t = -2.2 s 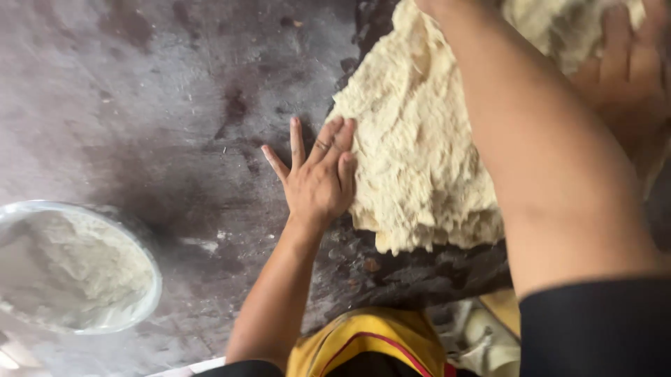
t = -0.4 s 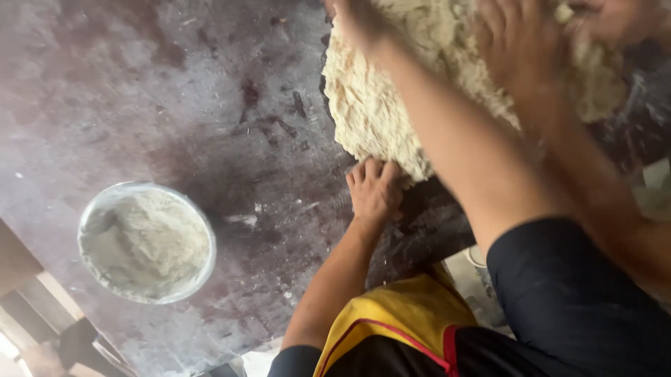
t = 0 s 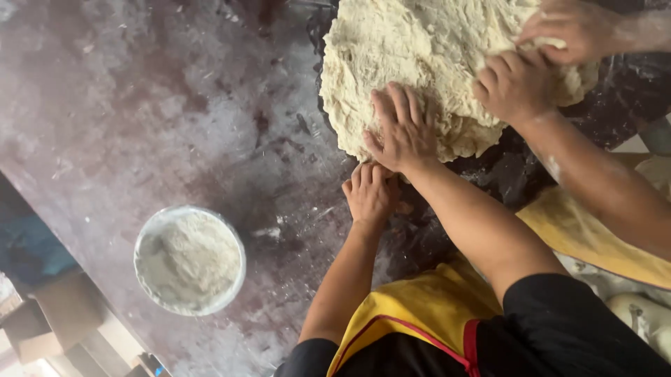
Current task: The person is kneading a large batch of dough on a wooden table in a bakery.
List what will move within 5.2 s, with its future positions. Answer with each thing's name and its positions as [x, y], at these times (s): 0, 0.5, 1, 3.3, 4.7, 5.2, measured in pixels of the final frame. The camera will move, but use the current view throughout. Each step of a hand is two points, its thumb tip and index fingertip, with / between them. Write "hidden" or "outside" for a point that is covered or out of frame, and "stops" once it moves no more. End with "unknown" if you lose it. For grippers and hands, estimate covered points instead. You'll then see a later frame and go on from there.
large mass of pale dough: [446, 58] [448, 68] [440, 59] [442, 41] [435, 31] [403, 14]
left hand: [393, 179]/[383, 166] [387, 171]/[379, 161] [427, 92]/[433, 44] [450, 141]/[442, 113] unknown
right hand: [368, 130]/[379, 93] [380, 46]/[388, 55] [434, 76]/[438, 64] [465, 7]/[474, 1] [355, 43]/[371, 8] unknown

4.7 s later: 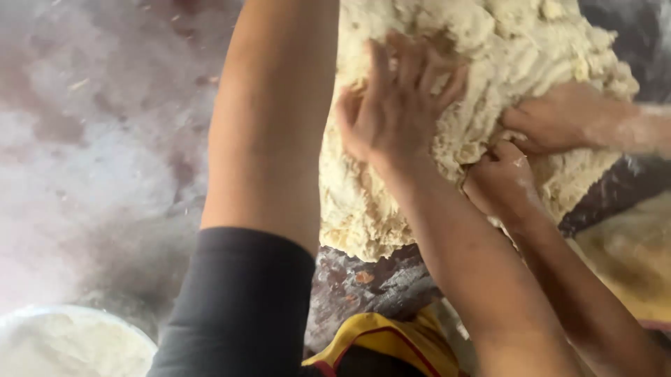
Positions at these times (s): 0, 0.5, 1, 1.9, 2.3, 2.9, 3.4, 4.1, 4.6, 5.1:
large mass of pale dough: [467, 110] [432, 90] [510, 90] [456, 135] [481, 102] [496, 72] [479, 6] [464, 1] outside [452, 18]

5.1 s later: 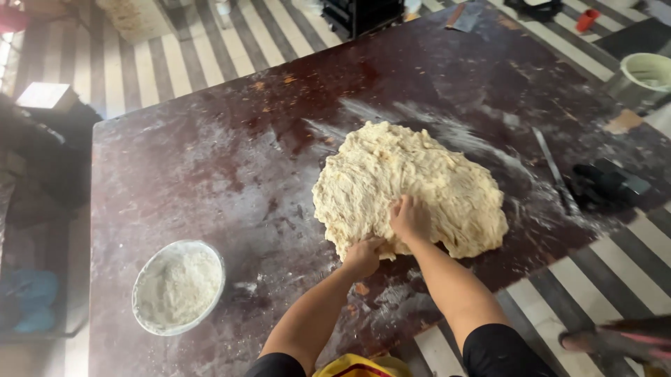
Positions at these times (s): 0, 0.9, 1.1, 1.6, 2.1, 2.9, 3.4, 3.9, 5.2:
large mass of pale dough: [407, 191] [400, 197] [402, 196] [389, 205] [406, 206] [391, 197] [385, 196] [393, 186] [407, 200]
left hand: [376, 253]/[387, 243] [367, 253]/[371, 242] [367, 251]/[370, 242] [360, 252]/[363, 250] [380, 267]/[381, 247] [384, 252]/[390, 220] [382, 253]/[374, 247] [394, 261]/[385, 249] [405, 278]/[402, 273]
right hand: [397, 204]/[406, 201] [381, 227]/[390, 216] [378, 243]/[384, 221] [373, 251]/[377, 233] [395, 277]/[396, 249] [383, 281]/[388, 252] [398, 256]/[393, 251] [406, 232]/[417, 223] [439, 248]/[447, 245]

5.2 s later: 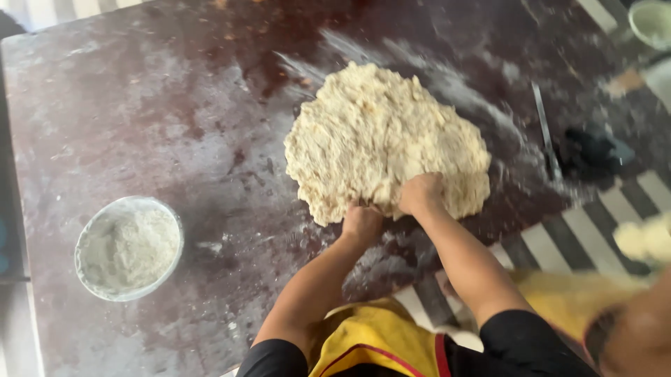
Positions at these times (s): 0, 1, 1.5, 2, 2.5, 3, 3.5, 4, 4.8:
large mass of pale dough: [384, 147] [387, 142] [379, 122] [394, 137] [403, 150] [395, 147] [396, 161] [392, 158] [367, 151]
left hand: [372, 227]/[369, 221] [376, 193]/[381, 177] [399, 113]/[409, 85] [396, 114]/[405, 106] [365, 203]/[371, 189] [391, 188]/[395, 167] [410, 184]/[429, 144] [384, 215]/[382, 187] [371, 178]/[351, 165]
right hand: [410, 201]/[417, 198] [407, 228]/[409, 220] [385, 118]/[400, 98] [393, 127]/[404, 115] [350, 226]/[372, 189] [410, 189]/[416, 166] [422, 169]/[429, 159] [378, 203]/[383, 202] [395, 192]/[403, 179]

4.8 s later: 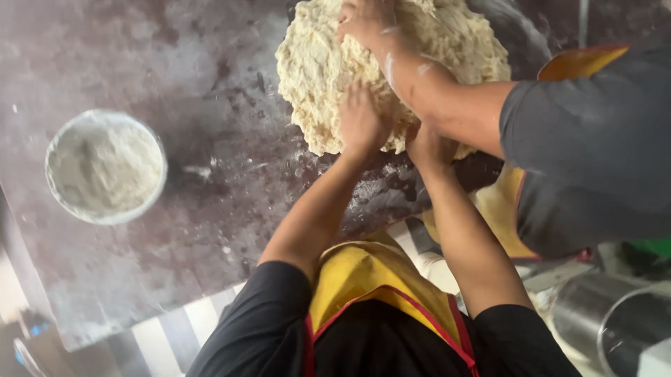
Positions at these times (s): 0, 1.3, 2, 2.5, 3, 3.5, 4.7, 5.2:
large mass of pale dough: [388, 65] [409, 100] [385, 76] [403, 86] [410, 66] [398, 71] [424, 25] [424, 19]
right hand: [413, 122]/[424, 107] [395, 183]/[415, 183] [426, 184]/[436, 173] [464, 133]/[475, 122] [450, 157]/[467, 142] [448, 164]/[465, 149] [399, 44]/[440, 5] [415, 4]/[430, 5]

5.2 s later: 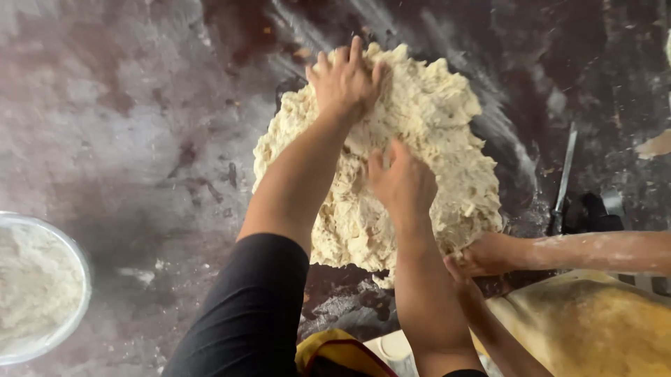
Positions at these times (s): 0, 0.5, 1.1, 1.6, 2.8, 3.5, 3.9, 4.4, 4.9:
large mass of pale dough: [383, 162] [392, 178] [382, 195] [376, 207] [383, 218] [371, 218] [368, 200] [372, 182] [375, 178]
right hand: [374, 152]/[390, 147] [364, 99]/[387, 72] [322, 167]/[362, 124] [260, 264]/[310, 216] [315, 302]/[332, 256] [372, 203]/[365, 240] [379, 179]/[366, 211] [368, 184]/[365, 220] [377, 175]/[375, 206]

